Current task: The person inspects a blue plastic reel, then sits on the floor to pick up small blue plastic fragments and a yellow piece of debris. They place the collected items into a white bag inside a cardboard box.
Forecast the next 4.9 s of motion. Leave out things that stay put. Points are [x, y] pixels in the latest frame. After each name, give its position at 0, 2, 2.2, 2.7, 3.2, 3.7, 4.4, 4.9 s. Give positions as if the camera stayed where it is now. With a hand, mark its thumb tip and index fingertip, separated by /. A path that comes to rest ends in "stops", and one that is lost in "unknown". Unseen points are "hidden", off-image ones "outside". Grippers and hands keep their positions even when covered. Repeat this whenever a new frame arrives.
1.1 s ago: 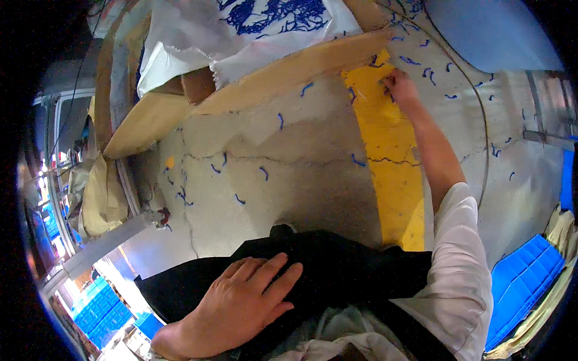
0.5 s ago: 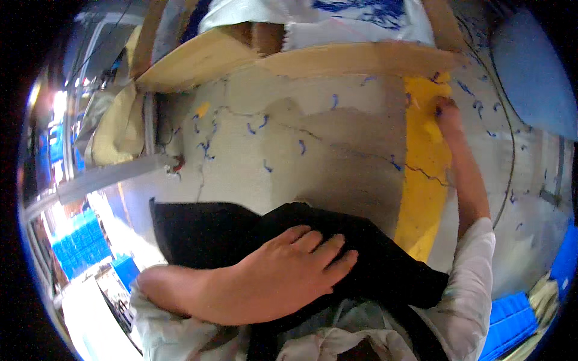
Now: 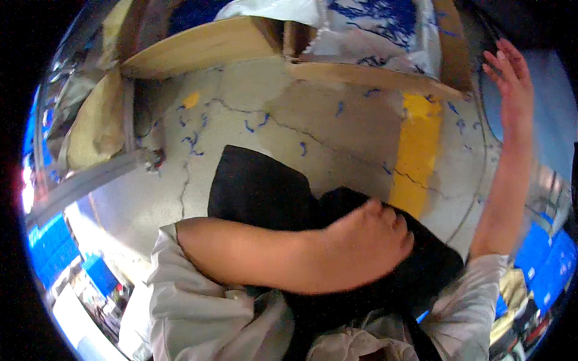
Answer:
curved blue plastic fragment: [371, 92] [372, 97] [356, 98] [342, 106] hidden hidden hidden hidden
curved blue plastic fragment: [303, 148] [303, 148] [303, 148] [303, 148] [305, 144] [302, 149] [288, 138] [288, 138]
left hand: [382, 257]/[398, 235] [253, 130]/[254, 121] [253, 128]/[255, 119] [263, 126]/[264, 118] [278, 121]/[279, 109] [274, 123]/[271, 119] [233, 122]/[224, 107] [203, 140]/[191, 142]
right hand: [501, 50]/[496, 43] [380, 99]/[379, 91] [361, 102]/[357, 90] [348, 108]/[348, 98] [312, 144]/[309, 134] [310, 144]/[310, 136] [380, 65]/[384, 54] [381, 62]/[384, 54]

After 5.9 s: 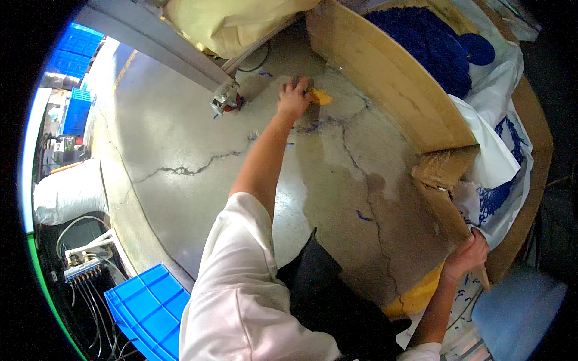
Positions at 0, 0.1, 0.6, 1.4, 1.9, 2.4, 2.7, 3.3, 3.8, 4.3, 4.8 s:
bunch of blue plastic fragments: hidden hidden [282, 141] [353, 140] [438, 146] hidden hidden hidden hidden hidden hidden
curved blue plastic fragment: [266, 74] [266, 74] [266, 74] [266, 74] [266, 74] [266, 74] [266, 74] [266, 74] [278, 79] [268, 86] [259, 93]
left hand: [308, 95]/[302, 81] [310, 99]/[306, 88] [282, 148]/[285, 126] [285, 141]/[286, 134] [438, 139]/[438, 125] [443, 157]/[469, 156] [285, 156]/[288, 146] [366, 223]/[370, 219] [279, 83]/[270, 75] [270, 92]/[265, 84] [250, 111]/[246, 107]
right hand: [472, 236]/[477, 229] [470, 235]/[475, 229] [462, 231]/[466, 228] [460, 231]/[465, 230] [456, 233]/[462, 233] [453, 236]/[456, 236] [464, 236]/[469, 229] [469, 239]/[474, 231] [470, 245]/[475, 239] stops

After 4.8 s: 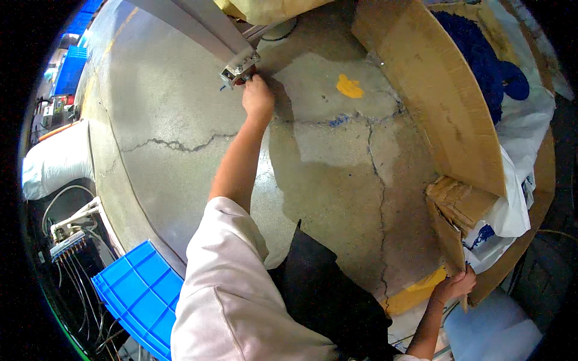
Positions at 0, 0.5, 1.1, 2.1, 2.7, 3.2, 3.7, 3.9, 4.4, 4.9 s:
white woven plastic bag: [508, 203] [508, 203] [508, 203] [508, 203] [508, 203] [508, 203] [508, 203] [508, 203] [508, 203] [497, 182]
curved blue plastic fragment: [277, 70] [264, 77] hidden hidden hidden hidden hidden hidden hidden hidden
curved blue plastic fragment: [222, 88] [222, 88] [222, 88] [222, 88] [222, 88] [275, 107] [363, 150] [403, 174] hidden hidden
left hand: [262, 87]/[258, 83] [264, 93]/[260, 83] [283, 79]/[277, 76] [289, 79]/[286, 67] [229, 84]/[229, 81] [248, 61]/[248, 56] [218, 122]/[220, 119] [399, 178]/[400, 170] [482, 224]/[500, 223] [447, 184]/[458, 197]
right hand: [463, 271]/[469, 265] [463, 270]/[469, 263] [463, 268]/[468, 263] [462, 266]/[469, 262] [464, 263]/[475, 265] [446, 279]/[463, 273] [439, 262]/[461, 258] [438, 262]/[463, 254] [468, 310]/[476, 304] [468, 306]/[477, 301]

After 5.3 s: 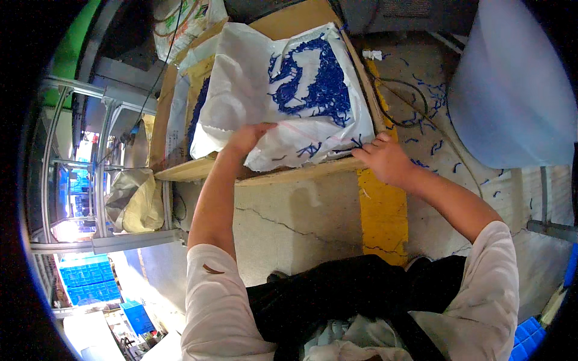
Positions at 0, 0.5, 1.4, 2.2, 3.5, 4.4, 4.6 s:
white woven plastic bag: [280, 99] [273, 111] [266, 120] [286, 119] [305, 112] stops
bunch of blue plastic fragments: hidden hidden hidden hidden [478, 244] [480, 245] [491, 238]
left hand: [264, 136]/[274, 127] [260, 176]/[275, 154] [260, 177]/[264, 172] [266, 205]/[271, 185] [388, 213]/[413, 204] [355, 230]/[379, 222] [347, 231]/[371, 220]
right hand: [367, 162]/[360, 155] [369, 194]/[361, 184] [354, 135]/[349, 131] [360, 177]/[359, 170] [505, 251]/[508, 252] [482, 245]/[487, 242] [486, 235]/[488, 232]

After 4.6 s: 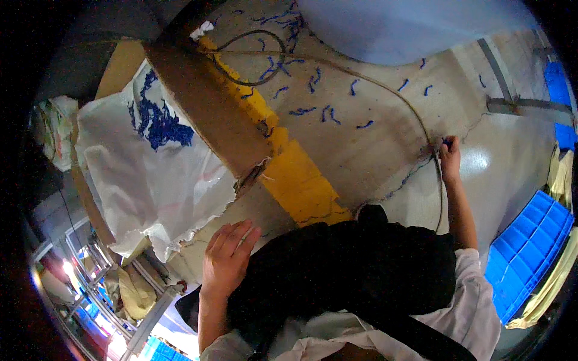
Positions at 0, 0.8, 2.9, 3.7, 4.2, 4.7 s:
bunch of blue plastic fragments: [447, 142] [362, 128] [150, 169] hidden hidden hidden
left hand: [247, 248]/[258, 230] [228, 236]/[222, 210] [247, 354]/[224, 317] [234, 341]/[215, 302] [235, 340]/[216, 305] [241, 346]/[218, 310]
right hand: [438, 143]/[438, 139] [370, 135]/[365, 120] [143, 161]/[123, 137] [427, 89]/[432, 86] [436, 53]/[434, 53] [419, 78]/[425, 69]

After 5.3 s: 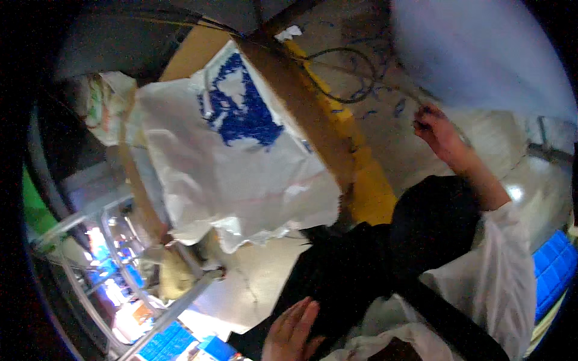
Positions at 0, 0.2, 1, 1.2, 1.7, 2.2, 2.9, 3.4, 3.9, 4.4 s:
curved blue plastic fragment: [422, 121] [422, 121] [391, 111] [381, 113] [342, 121] [264, 142] hidden hidden hidden hidden
left hand: [317, 337]/[313, 303] [315, 340]/[312, 305] [317, 339]/[314, 305] [320, 339]/[315, 306] [321, 344]/[315, 310] [323, 345]/[320, 313] [343, 343]/[340, 316] [333, 339]/[336, 314] [329, 345]/[339, 321] [317, 347]/[323, 324]
right hand: [420, 118]/[417, 111] [354, 127]/[343, 97] [403, 113]/[390, 103] [397, 110]/[384, 105] [398, 109]/[389, 104] [270, 107]/[266, 110] [374, 100]/[376, 81] [379, 90]/[383, 78] [297, 60]/[302, 51] [401, 102]/[409, 107]

